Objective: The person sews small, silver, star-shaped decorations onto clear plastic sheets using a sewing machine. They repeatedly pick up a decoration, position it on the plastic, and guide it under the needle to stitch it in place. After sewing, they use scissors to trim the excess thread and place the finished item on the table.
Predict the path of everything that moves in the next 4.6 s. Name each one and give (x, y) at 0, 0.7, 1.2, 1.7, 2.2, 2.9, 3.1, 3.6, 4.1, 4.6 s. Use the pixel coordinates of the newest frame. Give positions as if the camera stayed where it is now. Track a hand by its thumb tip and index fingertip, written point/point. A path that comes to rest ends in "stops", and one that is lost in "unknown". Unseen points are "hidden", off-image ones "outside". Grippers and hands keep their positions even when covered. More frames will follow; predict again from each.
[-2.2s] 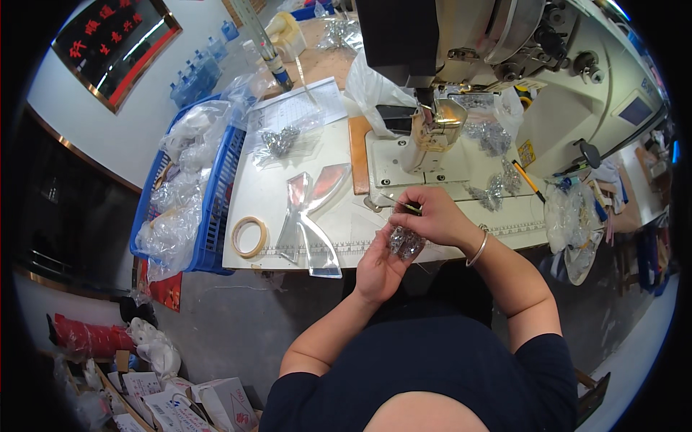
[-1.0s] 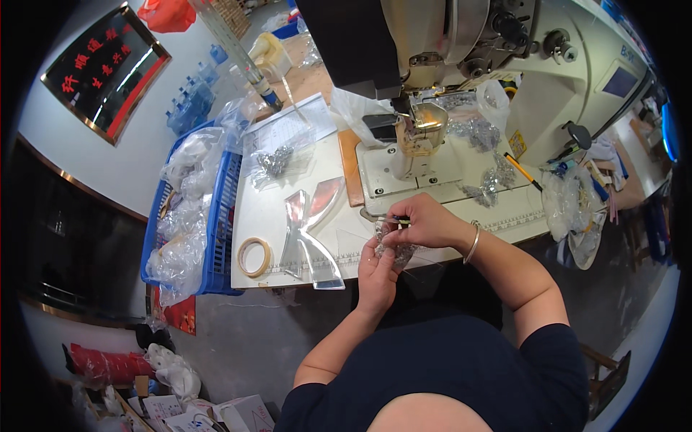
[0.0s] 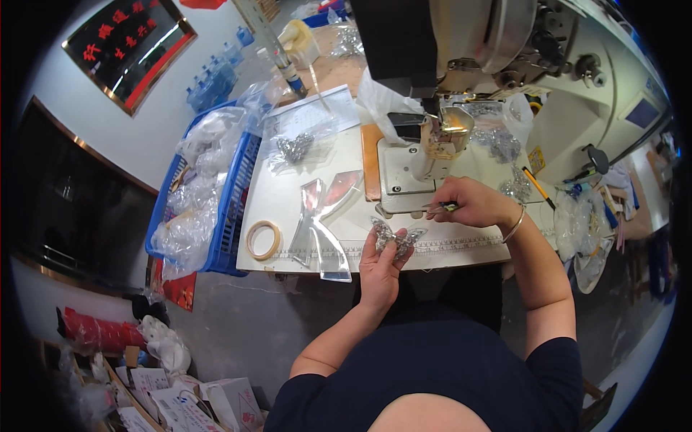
silver butterfly decoration on clear plastic piece: (396, 239) (407, 242) (413, 248) (413, 249) (412, 248) (409, 243) (413, 237) (401, 219) (417, 216) (457, 191)
small thread snips: (441, 206) (413, 215) (415, 209) (415, 208) (415, 209) (427, 204) (424, 213) (443, 203) (457, 215) (497, 164)
left hand: (391, 243)/(382, 223) (408, 245)/(403, 223) (385, 240)/(406, 221) (386, 239)/(407, 219) (403, 245)/(408, 224) (402, 244)/(401, 230) (405, 246)/(402, 233) (390, 237)/(397, 229) (412, 238)/(417, 229) (449, 207)/(456, 175)
right hand: (438, 221)/(434, 215) (401, 235)/(405, 221) (403, 228)/(408, 222) (404, 228)/(409, 222) (402, 228)/(408, 223) (405, 223)/(414, 185) (407, 235)/(413, 181) (416, 224)/(409, 210) (427, 221)/(428, 223) (468, 180)/(475, 179)

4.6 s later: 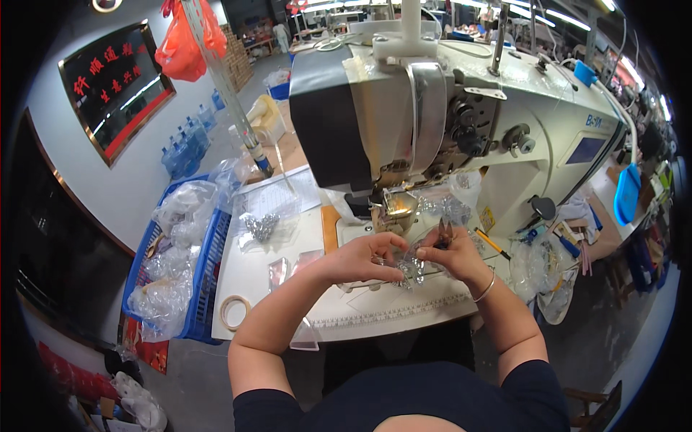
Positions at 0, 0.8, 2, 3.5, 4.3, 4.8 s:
silver butterfly decoration on clear plastic piece: (408, 265) (398, 253) (390, 223) stops
small thread snips: (443, 235) (438, 227) (424, 201) hidden hidden hidden
left hand: (399, 280)/(406, 250) (384, 268)/(386, 245) (374, 210)/(382, 180) (370, 214)/(372, 195) (373, 216)/(373, 198) (373, 213)/(375, 188)
right hand: (417, 254)/(424, 251) (407, 235)/(413, 236) (397, 202)/(405, 198) (401, 197)/(404, 191) (404, 187)/(404, 181) (406, 192)/(406, 187)

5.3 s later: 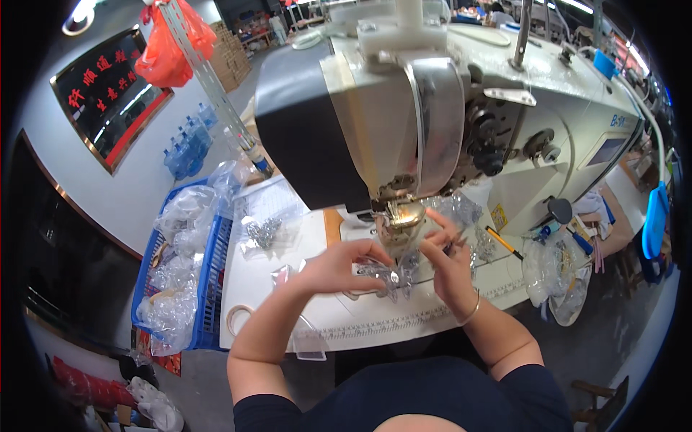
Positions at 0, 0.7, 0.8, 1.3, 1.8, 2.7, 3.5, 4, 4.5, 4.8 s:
silver butterfly decoration on clear plastic piece: (394, 278) (385, 310) (384, 313) (382, 318) (384, 319) (385, 321) stops
small thread snips: (453, 242) (427, 306) (410, 317) (411, 314) (401, 313) (399, 315) (403, 308) (405, 318) (402, 319) (428, 308)
left hand: (381, 288)/(386, 262) (386, 318)/(389, 305) (385, 319)/(388, 308) (380, 320)/(383, 311) (385, 323)/(389, 312) (388, 326)/(394, 317) (389, 334)/(389, 323) (379, 326)/(383, 316) stops
right hand: (426, 240)/(427, 237) (405, 309)/(409, 289) (405, 319)/(400, 307) (415, 319)/(414, 298) (409, 322)/(399, 309) (406, 322)/(402, 313) (395, 319)/(391, 307) (403, 329)/(401, 313) (403, 325)/(398, 315) (414, 316)/(415, 298)

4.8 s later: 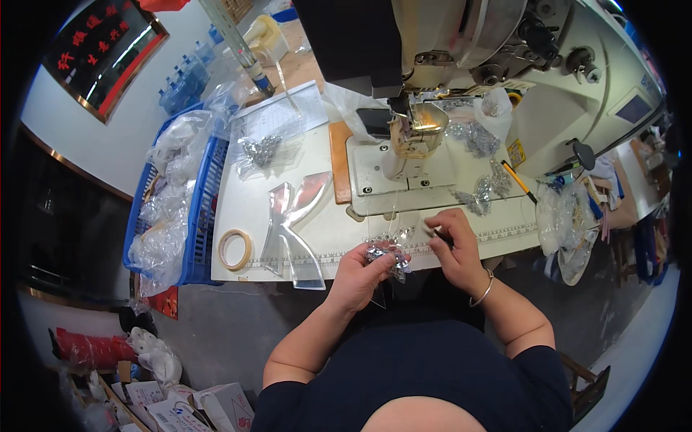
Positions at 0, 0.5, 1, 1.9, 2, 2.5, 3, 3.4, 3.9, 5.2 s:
silver butterfly decoration on clear plastic piece: (389, 251) (395, 260) (385, 238) (376, 229) (377, 230) (393, 223) (396, 244) (395, 237) (389, 228) (393, 236)
small thread snips: (441, 234) (423, 235) (411, 228) (423, 225) (426, 226) (431, 209) (428, 219) (435, 218) (425, 223) hidden
left hand: (390, 255)/(393, 244) (386, 268)/(393, 248) (380, 255)/(380, 225) (361, 245)/(360, 217) (356, 243)/(360, 217) (380, 262)/(374, 219) (397, 256)/(387, 237) (408, 259)/(389, 235) (377, 236)/(380, 231) (389, 241)/(387, 241)
right hand: (425, 242)/(428, 222) (405, 246)/(400, 218) (398, 247)/(405, 225) (407, 238)/(405, 233) (407, 237)/(409, 228) (404, 221)/(394, 204) (416, 230)/(397, 226) (402, 228)/(398, 218) (400, 235)/(397, 211) (428, 246)/(413, 232)

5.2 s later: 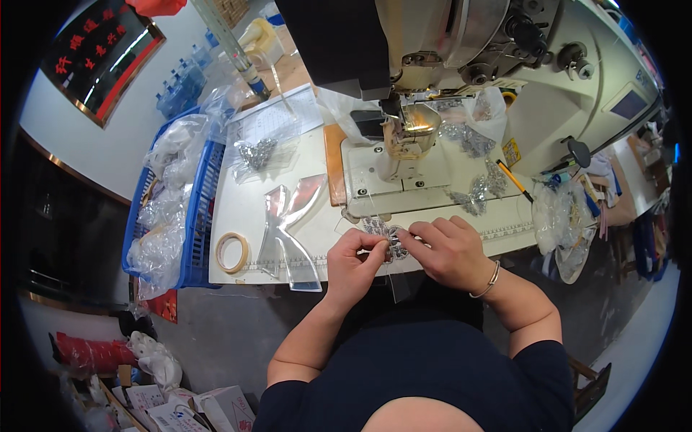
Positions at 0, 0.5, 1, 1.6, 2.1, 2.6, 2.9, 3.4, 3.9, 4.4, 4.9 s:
silver butterfly decoration on clear plastic piece: (388, 238) (389, 238) (397, 242) (393, 241) (393, 242) (395, 246) (395, 244) (401, 248) (399, 242) (397, 239) (396, 245)
small thread snips: hidden hidden (427, 228) hidden hidden hidden hidden hidden hidden hidden (415, 248)
left hand: (384, 243)/(382, 243) (388, 245)/(387, 245) (387, 247)/(386, 246) (388, 250)/(388, 248) (388, 252)/(389, 249) (387, 254)/(389, 251) (388, 254)/(389, 251) (389, 255)/(391, 251) (392, 253)/(393, 248) (393, 255)/(395, 249) (387, 255)/(387, 252)
right hand: (423, 247)/(407, 233) (421, 248)/(409, 236) (406, 237)/(409, 231) (427, 253)/(413, 236) (425, 254)/(412, 239) (427, 253)/(412, 243) (426, 253)/(412, 242) (426, 255)/(416, 242) (427, 254)/(423, 243) (423, 253)/(422, 247) (404, 258)/(406, 232)

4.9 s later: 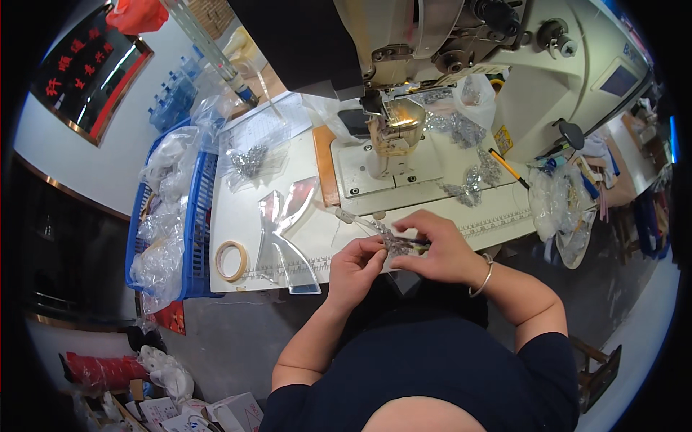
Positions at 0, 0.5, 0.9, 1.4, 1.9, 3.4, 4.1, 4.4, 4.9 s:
silver butterfly decoration on clear plastic piece: (393, 242) (389, 236) (367, 227) (368, 226) (369, 227) (375, 231) (373, 228) (381, 224) (383, 224)
small thread snips: (412, 244) (415, 228) (403, 248) (402, 229) (395, 240) (403, 245) (419, 241) (410, 241) (422, 218)
left hand: (384, 253)/(385, 249) (373, 251)/(373, 246) (373, 253)/(372, 229) (360, 241)/(366, 229) (369, 246)/(368, 240) (366, 246)/(370, 240) (367, 243)/(371, 236) (384, 250)/(380, 220) (375, 236)/(373, 223)
right hand: (401, 254)/(401, 229) (404, 232)/(395, 230) (383, 261)/(378, 234) (381, 234)/(379, 210) (383, 240)/(380, 228) (395, 239)/(390, 225) (392, 251)/(405, 236) (385, 256)/(386, 208) (399, 225)/(388, 219)

